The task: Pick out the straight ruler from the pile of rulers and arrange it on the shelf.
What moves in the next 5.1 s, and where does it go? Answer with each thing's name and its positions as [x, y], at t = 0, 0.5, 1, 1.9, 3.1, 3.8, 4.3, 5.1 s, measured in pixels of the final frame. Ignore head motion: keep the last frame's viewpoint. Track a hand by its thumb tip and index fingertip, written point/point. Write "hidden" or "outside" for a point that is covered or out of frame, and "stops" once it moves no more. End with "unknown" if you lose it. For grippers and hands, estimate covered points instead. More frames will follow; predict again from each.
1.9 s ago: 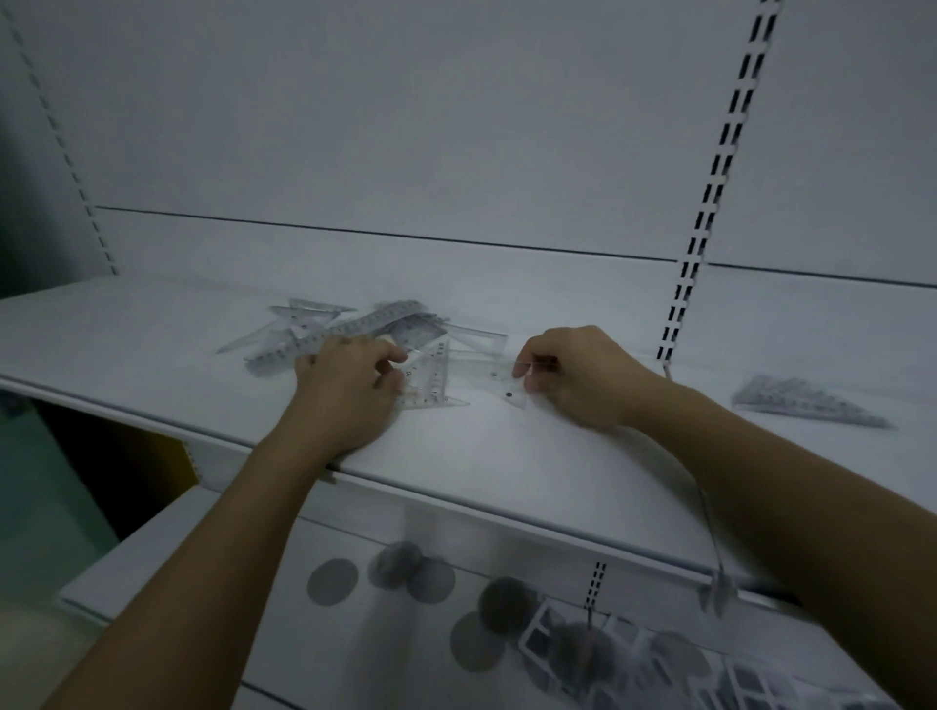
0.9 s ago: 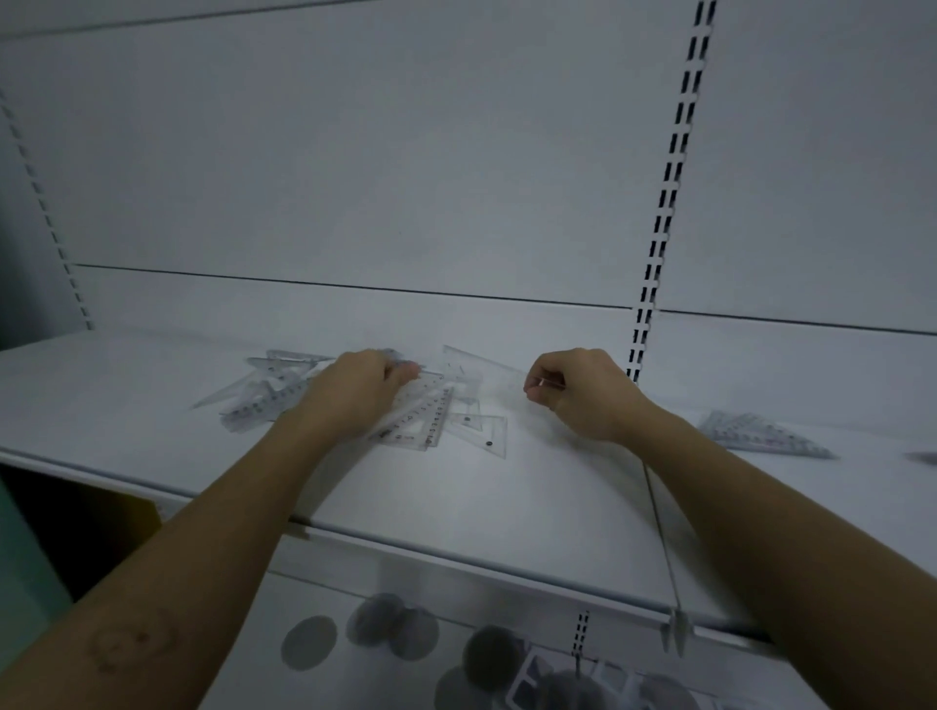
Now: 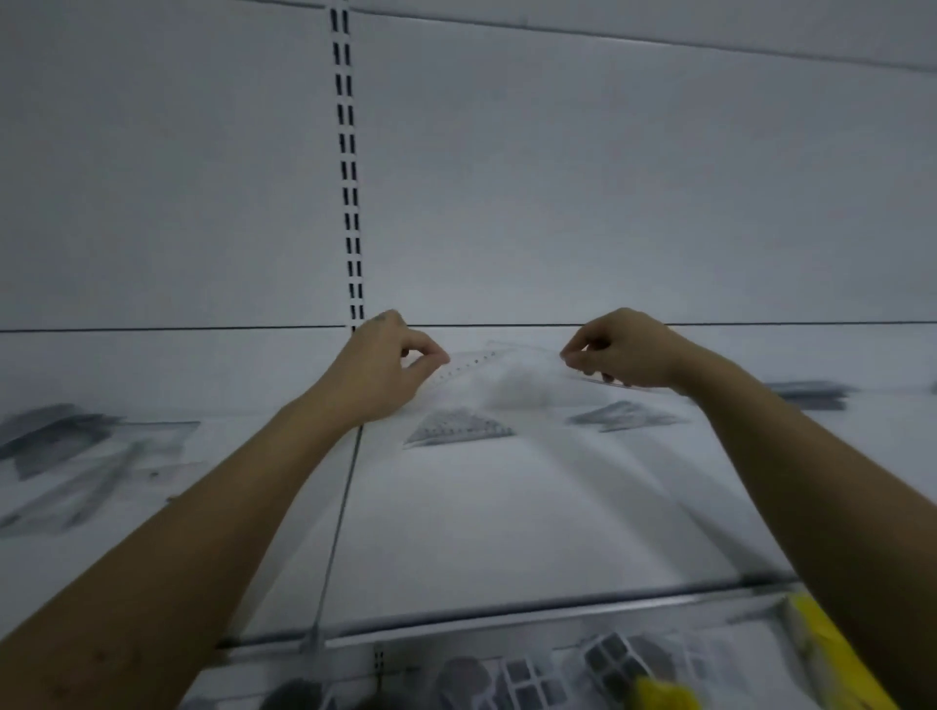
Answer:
clear straight ruler: [530, 360] [680, 371] [739, 381] hidden hidden hidden hidden hidden
clear triangle ruler: [466, 366] [616, 346] [660, 412] [649, 416] hidden hidden hidden hidden
clear triangle ruler: hidden hidden hidden hidden [73, 482] [53, 455] [258, 376] [658, 352]
clear triangle ruler: hidden hidden hidden hidden [177, 477] [200, 448] [365, 388] [700, 395]
left hand: [446, 353]/[449, 361] [589, 356]/[614, 333] [651, 401]/[644, 404] [641, 387]/[618, 364] [83, 501]/[44, 461] [22, 466]/[32, 468] [242, 400]/[238, 385] [634, 353]/[641, 321]
right hand: [569, 357]/[565, 363] [716, 397]/[707, 377] [786, 382]/[754, 363] [674, 370]/[658, 333] [130, 503]/[166, 445] [198, 442]/[203, 447] [389, 376]/[379, 384] [728, 376]/[727, 379]

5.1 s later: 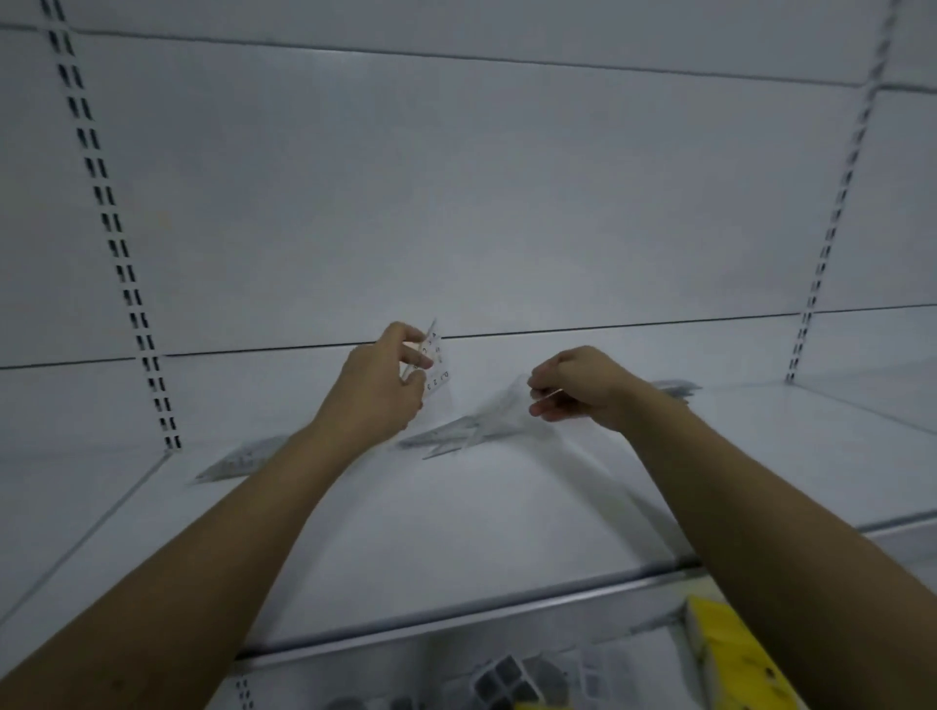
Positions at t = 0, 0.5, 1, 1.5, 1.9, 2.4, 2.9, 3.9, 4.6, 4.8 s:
clear triangle ruler: [430, 366] [462, 405] [477, 425] [455, 430] hidden hidden hidden hidden hidden hidden
clear triangle ruler: [511, 405] [482, 411] hidden hidden hidden hidden hidden hidden hidden hidden
clear triangle ruler: hidden hidden hidden outside outside outside outside outside outside [103, 374]
clear triangle ruler: hidden hidden hidden hidden hidden outside outside outside [47, 455] [172, 427]
left hand: [420, 368]/[427, 334] [441, 404]/[452, 388] [469, 438]/[465, 405] [370, 411]/[352, 367] [46, 477]/[33, 425] outside outside outside outside [26, 392]/[67, 400]
right hand: [532, 385]/[533, 387] [487, 394]/[492, 401] [509, 377]/[509, 384] [382, 400]/[377, 338] [61, 464]/[80, 395] outside outside outside [88, 426]/[92, 435] [208, 409]/[211, 415]

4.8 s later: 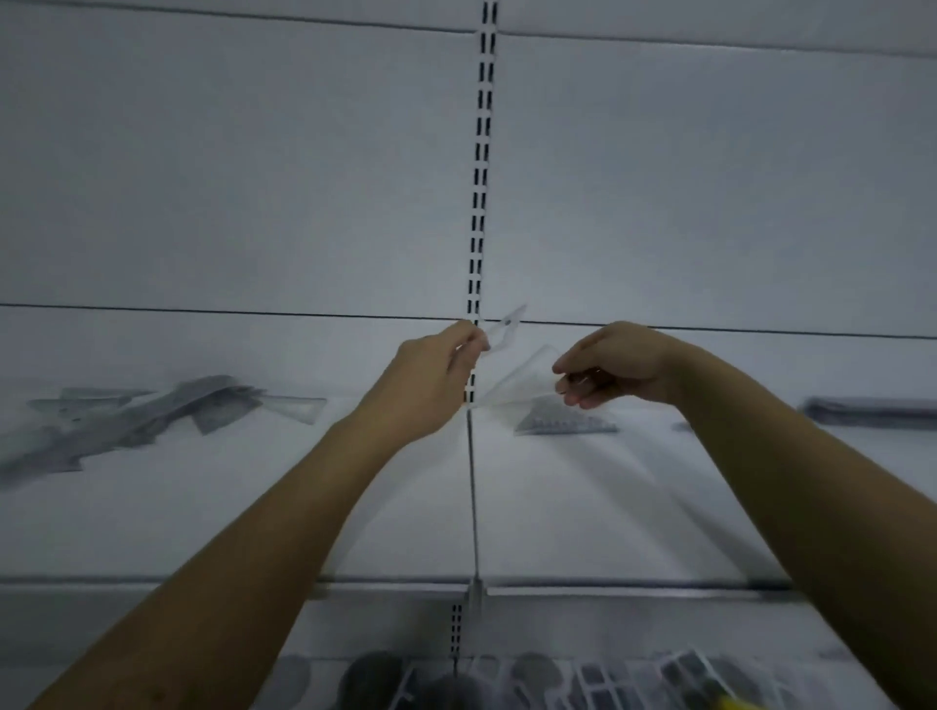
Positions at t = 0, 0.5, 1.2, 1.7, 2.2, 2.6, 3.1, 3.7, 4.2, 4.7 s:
clear triangle ruler: [498, 331] [706, 378] [762, 409] [764, 413] [765, 421] hidden hidden hidden hidden hidden
clear triangle ruler: [527, 384] [741, 389] [779, 407] hidden hidden hidden hidden hidden hidden hidden
clear straight ruler with dark markings: [117, 426] [117, 426] [117, 426] [117, 426] [117, 426] [117, 426] [117, 426] [130, 424] [167, 412] [205, 396]
clear triangle ruler: [297, 408] [297, 408] [297, 408] [297, 408] [297, 408] [297, 408] [297, 408] [298, 424] [319, 418] [308, 413]
left hand: [476, 339]/[488, 349] [700, 386]/[700, 382] [752, 413]/[746, 402] [772, 421]/[741, 401] [683, 373]/[652, 337] [434, 396]/[406, 360] [190, 449]/[169, 418] [130, 436]/[131, 414] [150, 437]/[142, 399] [176, 433]/[173, 395]
right hand: [563, 371]/[558, 377] [774, 377]/[778, 386] [792, 382]/[795, 398] [772, 389]/[761, 388] [689, 368]/[674, 325] [454, 389]/[444, 339] [275, 431]/[290, 400] [306, 430]/[322, 426] [311, 445]/[334, 403] [330, 420]/[328, 423]

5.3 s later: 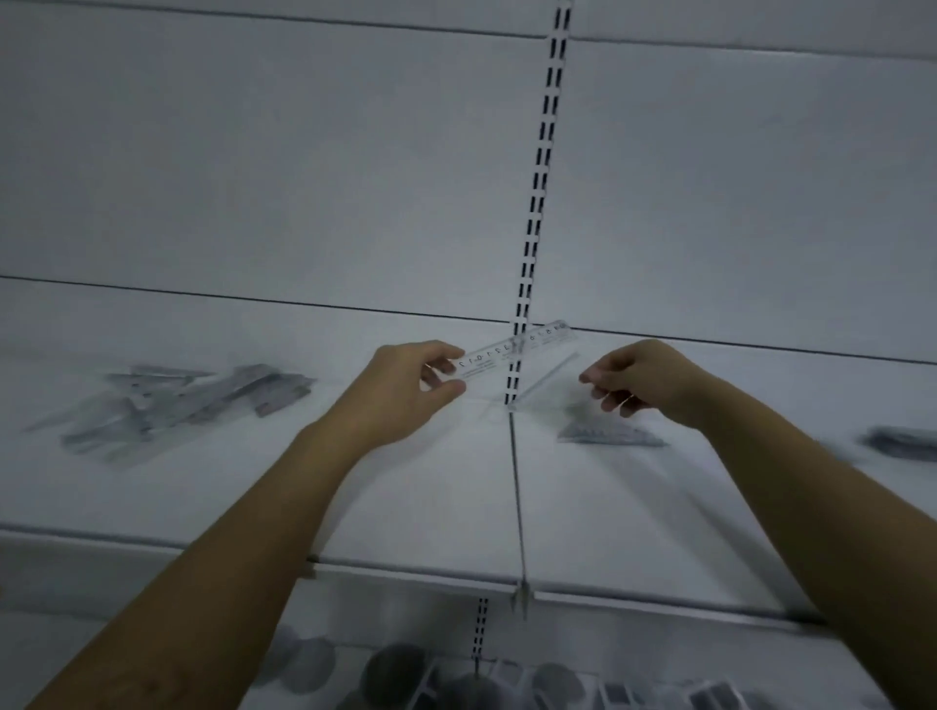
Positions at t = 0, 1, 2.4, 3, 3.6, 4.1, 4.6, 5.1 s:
clear straight ruler with dark markings: [498, 351] [871, 392] outside hidden hidden hidden hidden hidden
clear triangle ruler: [553, 388] [838, 445] hidden hidden hidden hidden hidden hidden
clear straight ruler: hidden hidden hidden hidden [211, 398] [211, 398] [228, 417] [267, 406]
left hand: [462, 381]/[462, 351] [808, 395]/[806, 391] [879, 422]/[861, 389] [591, 400]/[566, 362] [216, 427]/[191, 395] [186, 414]/[193, 384] [196, 423]/[205, 401] [202, 427]/[204, 426]
right hand: [590, 379]/[588, 386] [903, 414]/[904, 417] [892, 418]/[880, 380] [617, 395]/[601, 341] [305, 444]/[310, 406] [285, 411]/[269, 375] [271, 413]/[262, 377] [340, 377]/[328, 381]

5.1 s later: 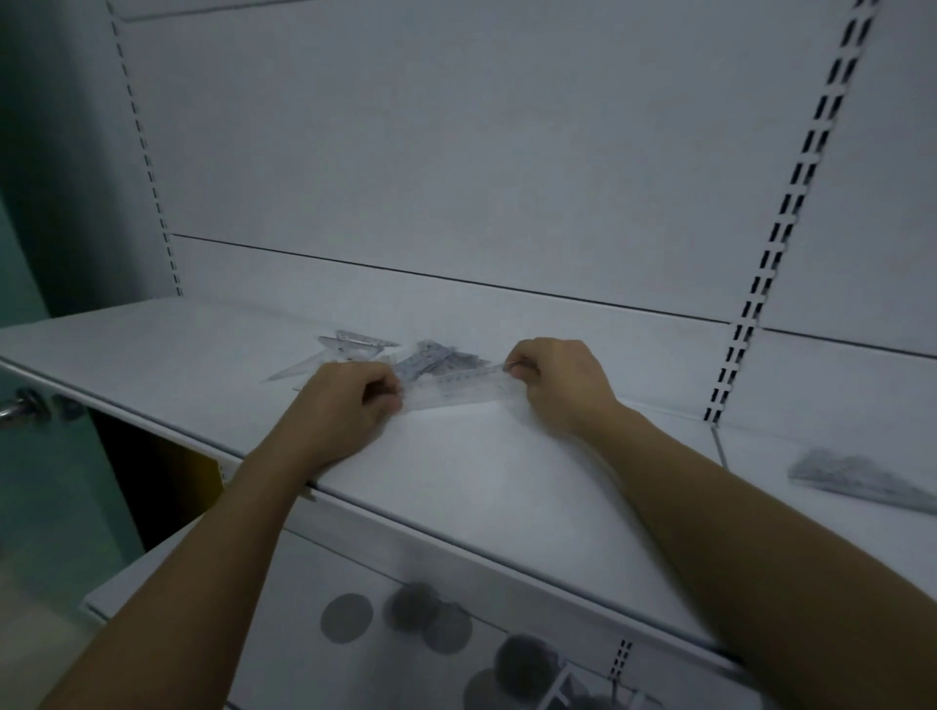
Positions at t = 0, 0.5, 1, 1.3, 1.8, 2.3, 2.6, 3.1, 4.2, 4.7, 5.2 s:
clear straight ruler: [454, 386] [506, 338] [811, 328] outside outside outside outside hidden hidden hidden hidden
clear straight ruler: [410, 367] [404, 365] [650, 345] [931, 377] outside outside outside outside hidden hidden hidden
clear triangle ruler: hidden hidden hidden hidden hidden hidden hidden hidden hidden [458, 382] [477, 385]
left hand: [398, 399]/[400, 398] [407, 374]/[394, 388] [618, 356]/[605, 363] [856, 377]/[845, 356] outside outside outside outside [601, 399]/[575, 364] [392, 394]/[365, 364] [370, 402]/[375, 377]
right hand: [522, 366]/[509, 368] [531, 355]/[537, 319] [853, 348]/[851, 312] outside outside outside outside outside [657, 415]/[642, 352] [446, 403]/[450, 361] [489, 401]/[508, 389]

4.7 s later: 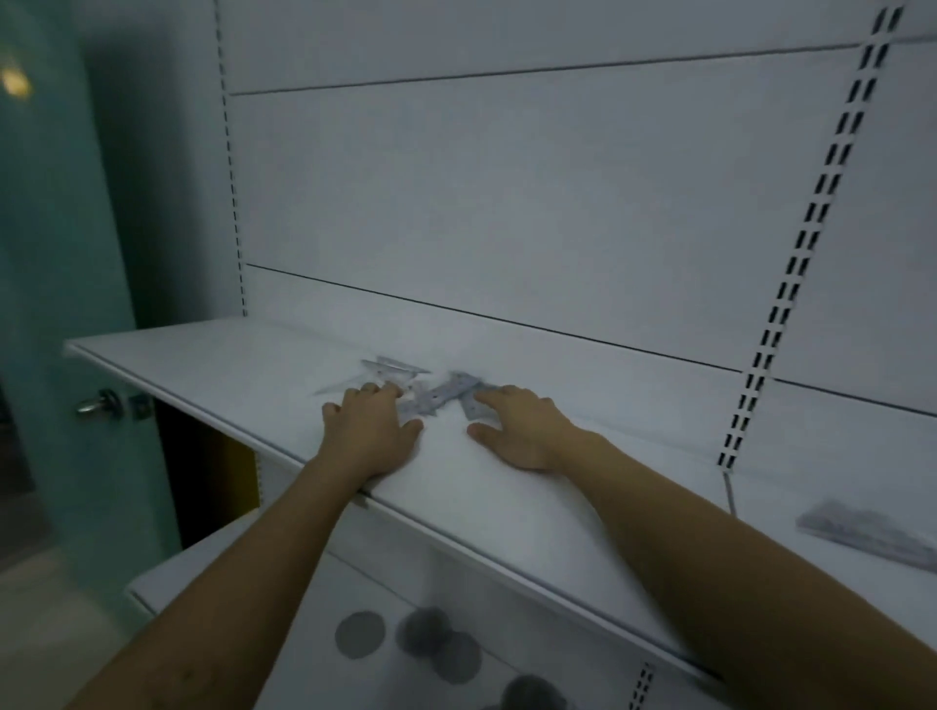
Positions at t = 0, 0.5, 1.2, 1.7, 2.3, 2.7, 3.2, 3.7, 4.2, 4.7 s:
clear straight ruler: [427, 398] [432, 405] [541, 383] [913, 435] outside outside outside outside hidden hidden
clear triangle ruler: [480, 408] [498, 413] [607, 402] outside outside outside outside hidden hidden hidden
left hand: [420, 415]/[399, 386] [400, 420]/[406, 399] [490, 386]/[486, 406] [800, 422]/[816, 434] outside outside outside outside outside [584, 448]/[550, 411]
right hand: [468, 427]/[475, 390] [508, 429]/[527, 419] [636, 409]/[636, 410] outside outside outside outside outside outside [621, 453]/[615, 400]

